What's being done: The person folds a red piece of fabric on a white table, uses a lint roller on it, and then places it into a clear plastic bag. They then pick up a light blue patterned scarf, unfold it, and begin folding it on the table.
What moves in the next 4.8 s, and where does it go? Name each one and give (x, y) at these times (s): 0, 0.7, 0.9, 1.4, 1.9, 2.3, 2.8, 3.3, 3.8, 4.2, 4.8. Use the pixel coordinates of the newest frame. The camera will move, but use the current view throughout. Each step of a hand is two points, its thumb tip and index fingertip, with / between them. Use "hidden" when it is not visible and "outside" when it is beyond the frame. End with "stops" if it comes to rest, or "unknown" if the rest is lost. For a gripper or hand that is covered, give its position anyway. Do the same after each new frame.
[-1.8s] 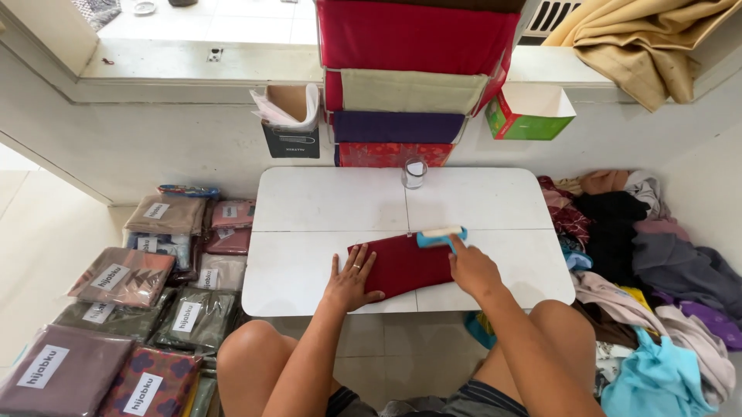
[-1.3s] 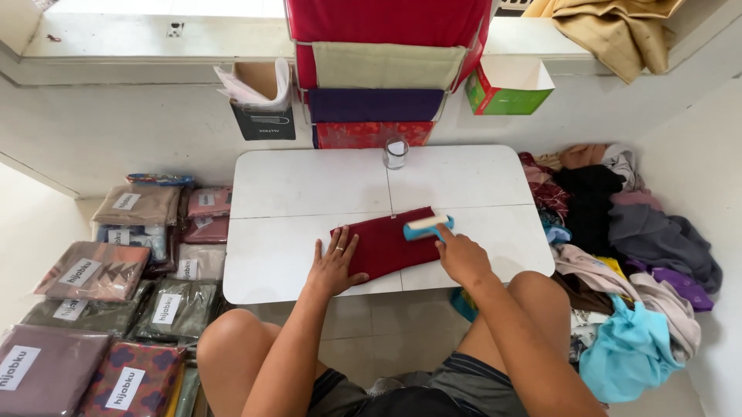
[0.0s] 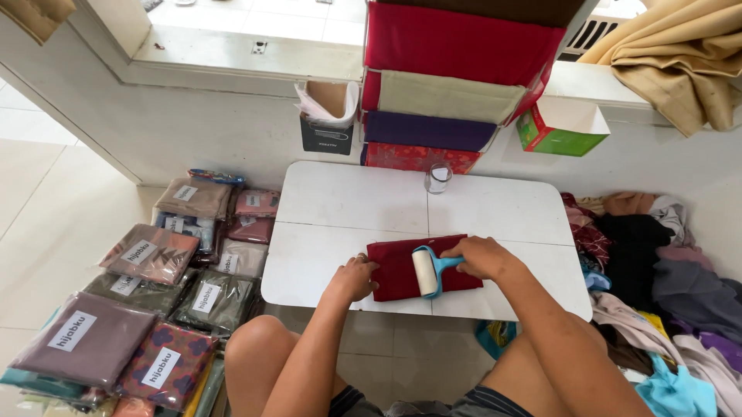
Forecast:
dark red fabric: (412, 269) (427, 273) (421, 277) (421, 271) (422, 269) (419, 268) (419, 274) (422, 268) stops
blue lint roller: (432, 270) (430, 256) (388, 264) (391, 261) (407, 277) (431, 263) (387, 259) (488, 254) (471, 246) (476, 283) (482, 269)
left hand: (375, 285)/(376, 267) (372, 273)/(372, 263) (368, 267)/(367, 256) (368, 267)/(368, 253) (369, 265)/(370, 251) (367, 261)/(368, 247) (375, 265)/(380, 259) (376, 280)/(376, 262) (378, 297)/(375, 258) stops
right hand: (462, 267)/(441, 257) (456, 254)/(440, 244) (415, 262)/(397, 251) (421, 259)/(403, 249) (437, 281)/(420, 267) (461, 266)/(445, 252) (413, 259)/(397, 248) (520, 258)/(504, 244) (480, 262)/(484, 250) (488, 289)/(491, 277) (513, 275)/(493, 262)

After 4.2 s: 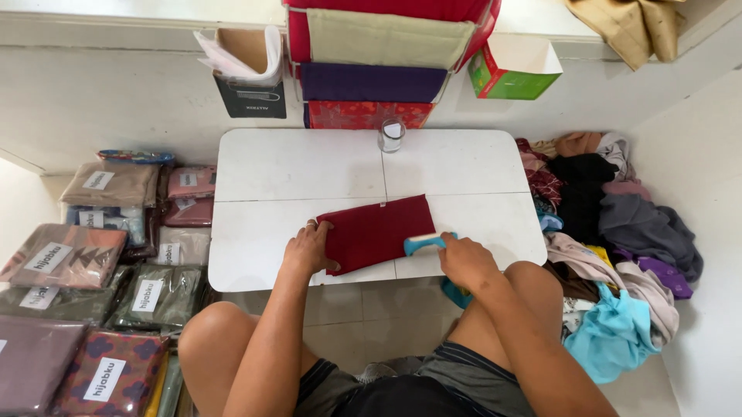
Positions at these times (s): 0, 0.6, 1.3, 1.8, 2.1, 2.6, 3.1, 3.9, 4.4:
blue lint roller: (430, 243) (435, 228) (370, 233) (343, 233) (343, 225) (542, 53) (528, 75) stops
left hand: (333, 270)/(328, 229) (332, 271)/(328, 227) (314, 243)/(313, 228) (310, 228)/(311, 214) (319, 235)/(325, 225) (332, 251)/(327, 235) (330, 252)/(328, 233) (336, 231)/(335, 217) (408, 220)/(390, 197)
right hand: (442, 248)/(444, 236) (465, 233)/(446, 221) (398, 233)/(381, 222) (369, 227)/(352, 221) (374, 220)/(355, 211) (555, 90)/(569, 64) (510, 74)/(565, 31) (409, 222)/(421, 221) (431, 216)/(432, 217)

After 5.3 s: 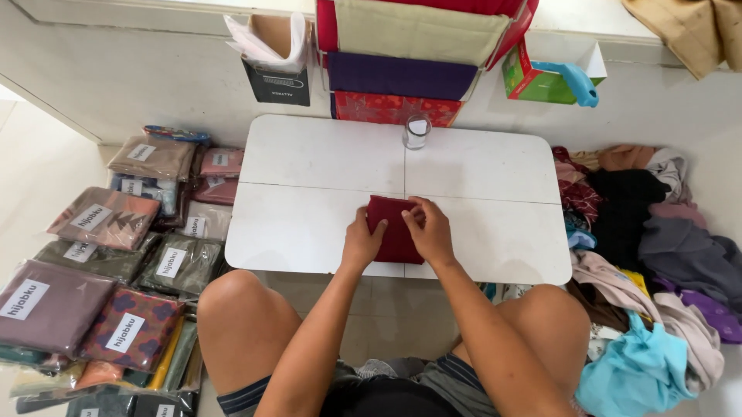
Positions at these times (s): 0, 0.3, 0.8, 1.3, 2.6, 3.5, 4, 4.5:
blue lint roller: (568, 79) (568, 79) (568, 79) (570, 61) (422, 220) (432, 240) (406, 233) (418, 217)
left hand: (386, 221)/(371, 210) (391, 236)/(388, 209) (392, 237)/(382, 211) (368, 239)/(387, 222) (375, 252)/(378, 216) (370, 243)/(378, 214) (356, 226)/(363, 194) (354, 228)/(365, 194)
right hand: (404, 212)/(408, 201) (394, 234)/(400, 208) (392, 229)/(400, 193) (572, 78)/(599, 38) (432, 237)/(436, 220) (464, 247)/(446, 235) (435, 232)/(413, 227) (448, 214)/(428, 209)

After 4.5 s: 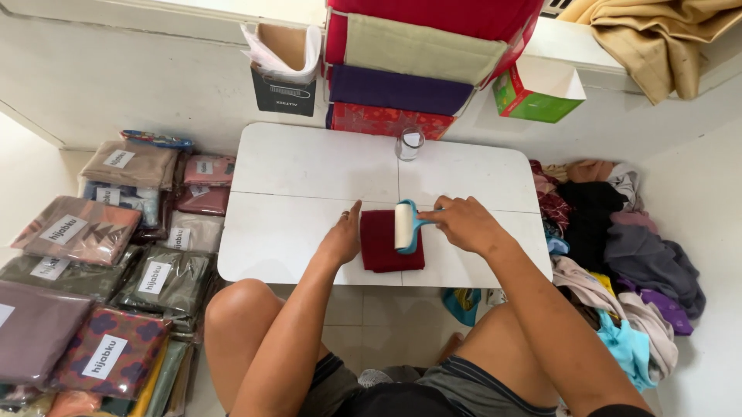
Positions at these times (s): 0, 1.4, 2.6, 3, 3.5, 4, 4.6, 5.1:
blue lint roller: (410, 226) (561, 99) stops
left hand: (346, 239)/(355, 204) (372, 261)/(372, 229) (388, 224)/(384, 216) (377, 220)/(375, 220) (375, 234)/(351, 211) (373, 255)/(370, 236) (380, 251)/(372, 214) (373, 245)/(387, 240)
right hand: (440, 223)/(420, 218) (425, 194)/(443, 165) (396, 222)/(403, 207) (401, 222)/(402, 213) (395, 227)/(394, 219) (399, 221)/(412, 195) (405, 247)/(409, 230) (410, 230)/(409, 226)

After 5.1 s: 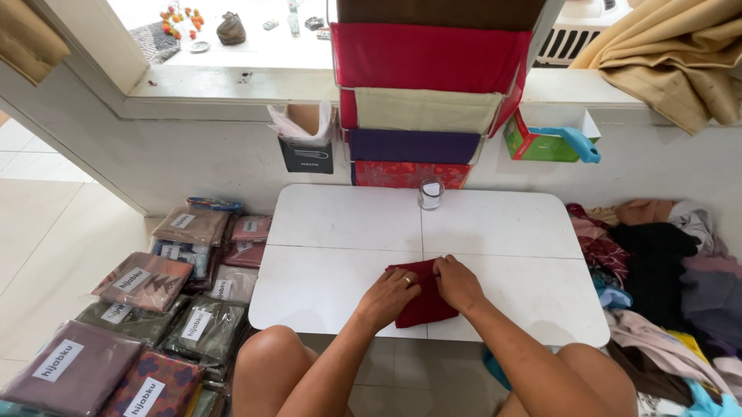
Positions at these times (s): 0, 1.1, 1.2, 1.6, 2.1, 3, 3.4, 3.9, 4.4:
blue lint roller: (569, 139) (569, 139) (569, 139) (569, 139) (574, 111) (444, 283) (439, 273) (440, 283) (419, 277)
left hand: (402, 293)/(416, 288) (409, 306)/(415, 283) (408, 307)/(412, 280) (413, 314)/(411, 277) (414, 313)/(410, 272) (414, 314)/(410, 268) (413, 314)/(408, 269) (413, 312)/(408, 266) (388, 284)/(391, 254)
right hand: (440, 278)/(439, 274) (439, 293)/(441, 269) (440, 293)/(441, 270) (462, 251)/(467, 220) (594, 138)/(603, 101) (460, 295)/(458, 281) (456, 287)/(454, 273) (456, 300)/(454, 284) (436, 295)/(431, 279)

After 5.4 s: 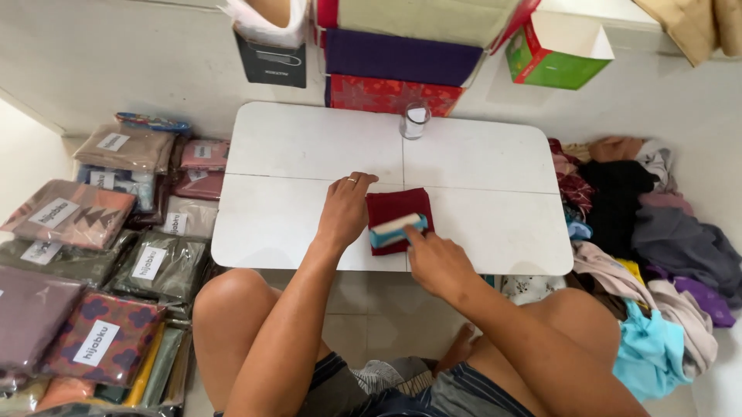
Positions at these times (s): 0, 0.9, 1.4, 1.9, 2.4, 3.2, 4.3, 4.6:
blue lint roller: (399, 231) (563, 50) (574, 62) stops
clear plastic bag: hidden hidden hidden (290, 11) (280, 1) (396, 189) (325, 188) (322, 194)
left hand: (353, 201)/(375, 180) (411, 256)/(405, 219) (411, 254)/(409, 218) (413, 247)/(411, 215) (412, 240)/(411, 213) (370, 181)/(373, 157) (354, 193)/(359, 192) (352, 211)/(355, 199)
right hand: (415, 249)/(410, 233) (578, 67)/(591, 43) (356, 0)/outside outside outside (439, 197)/(429, 196) (403, 219)/(429, 203) (400, 221)/(421, 210)

